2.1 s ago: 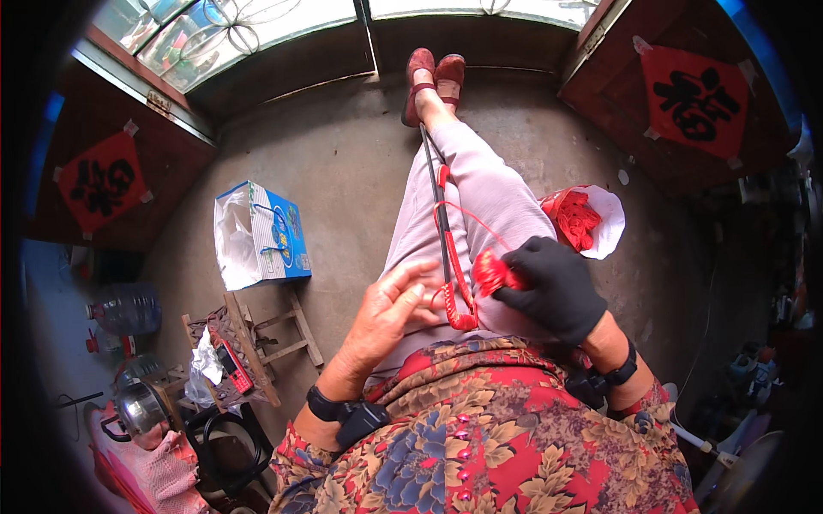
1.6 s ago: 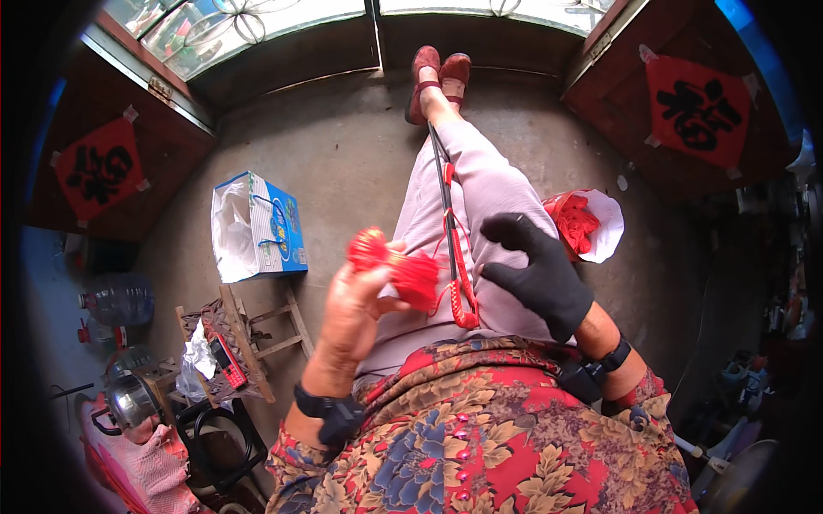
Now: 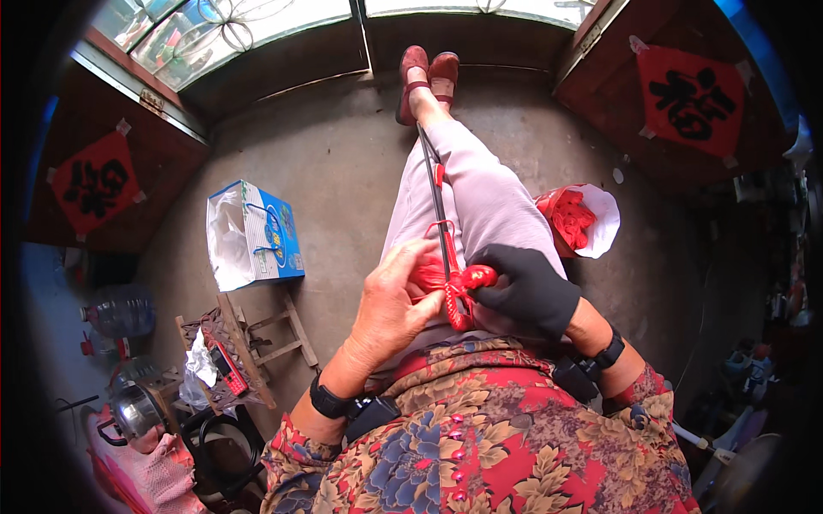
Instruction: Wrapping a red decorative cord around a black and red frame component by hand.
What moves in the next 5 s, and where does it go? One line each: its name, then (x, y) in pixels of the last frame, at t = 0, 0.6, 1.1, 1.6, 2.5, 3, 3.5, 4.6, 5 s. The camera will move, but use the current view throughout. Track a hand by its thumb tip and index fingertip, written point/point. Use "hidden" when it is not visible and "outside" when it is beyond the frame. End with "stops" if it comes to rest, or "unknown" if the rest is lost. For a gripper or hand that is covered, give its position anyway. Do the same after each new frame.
red cord bundle: (450, 275) (517, 283) (471, 295) (472, 285) (266, 291) (401, 278) (433, 284) (455, 315) (453, 326)
left hand: (434, 289)/(432, 243) (312, 288)/(361, 280) (353, 374)/(366, 384) (437, 293)/(438, 266) (235, 276)/(264, 238) (435, 297)/(407, 254) (427, 294)/(433, 247) (375, 354)/(389, 360) (427, 273)/(442, 279)
right hand: (478, 289)/(471, 262) (496, 295)/(491, 277) (454, 324)/(447, 290) (478, 299)/(479, 268) (481, 252)/(466, 263) (547, 256)/(522, 260) (459, 305)/(446, 268) (445, 342)/(440, 320) (452, 346)/(445, 324)

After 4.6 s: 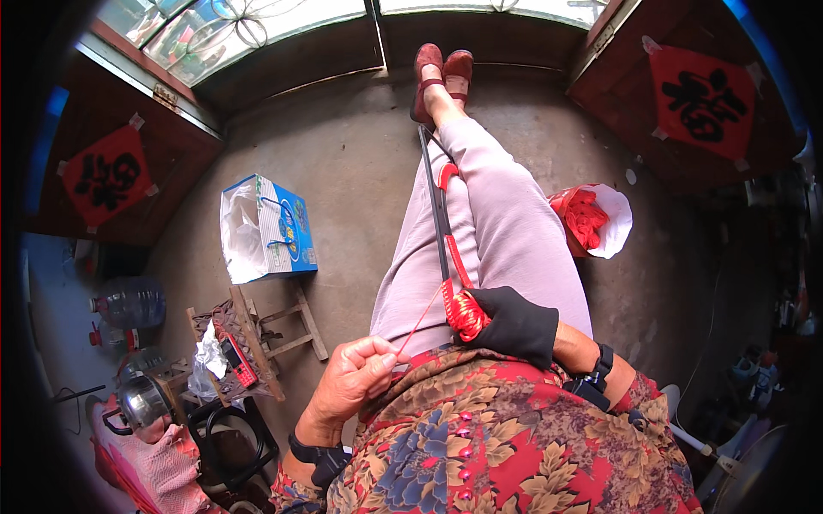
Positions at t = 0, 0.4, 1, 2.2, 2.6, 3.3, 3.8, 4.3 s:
red cord bundle: (468, 315) (465, 326) (498, 310) (440, 289) (253, 325) (448, 288) (411, 278) (563, 265)
black and red frame: (444, 234) (448, 234) (458, 238) (455, 232) (455, 235) (462, 231) (458, 234) (473, 227)
left hand: (388, 352)/(401, 359) (441, 273)/(456, 279) (425, 305)/(440, 319) (449, 308)/(447, 285) (179, 320)/(223, 266) (477, 318)/(460, 289) (403, 294)/(407, 272) (445, 309)/(472, 256)
right hand: (457, 342)/(453, 320) (464, 346)/(457, 324) (482, 330)/(472, 310) (471, 310)/(464, 279) (447, 292)/(441, 199) (551, 345)/(536, 376) (480, 294)/(472, 267) (569, 262)/(558, 237)

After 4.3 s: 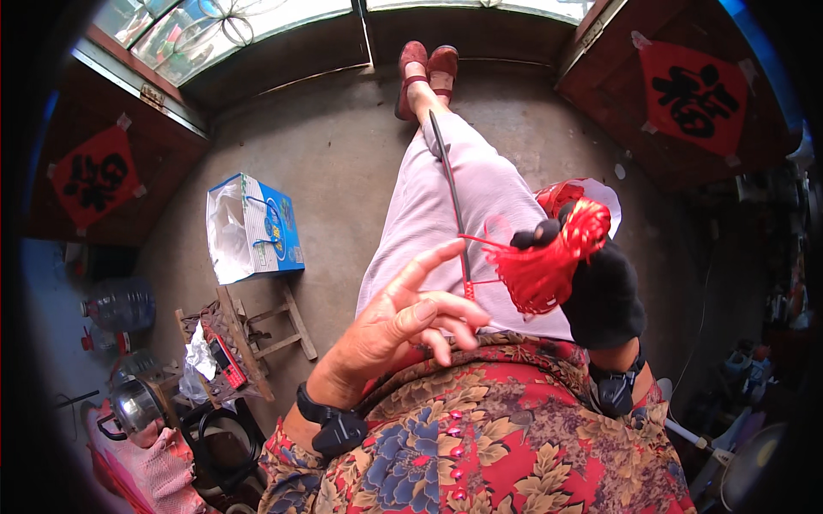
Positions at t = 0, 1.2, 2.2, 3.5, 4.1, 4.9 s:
red cord bundle: (550, 260) (465, 256) (453, 324) (338, 275) (189, 329) (363, 262)
black and red frame: (458, 221) (458, 221) (429, 237) (446, 221) stops
left hand: (429, 305)/(457, 251) (452, 275)/(437, 230) (346, 396)/(355, 396) (318, 293)/(328, 229) (116, 315)/(144, 242) (372, 271)/(346, 228)
right hand: (557, 257)/(545, 231) (472, 289)/(467, 213) (452, 345)/(444, 320) (494, 256)/(494, 199) (425, 272)/(417, 270) (529, 232)/(530, 204)

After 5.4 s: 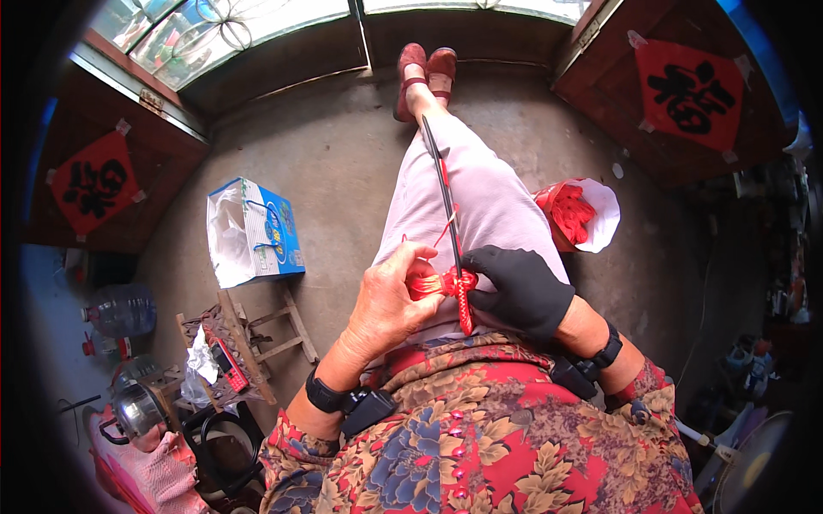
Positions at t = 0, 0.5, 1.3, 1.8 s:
red cord bundle: (437, 283) (433, 292) (486, 262) (558, 284)
left hand: (435, 291)/(428, 253) (431, 300)/(417, 269) (434, 284)/(423, 239) (300, 277)/(364, 256)
right hand: (470, 297)/(461, 258) (480, 290)/(489, 298) (497, 271)/(499, 245) (587, 284)/(535, 256)

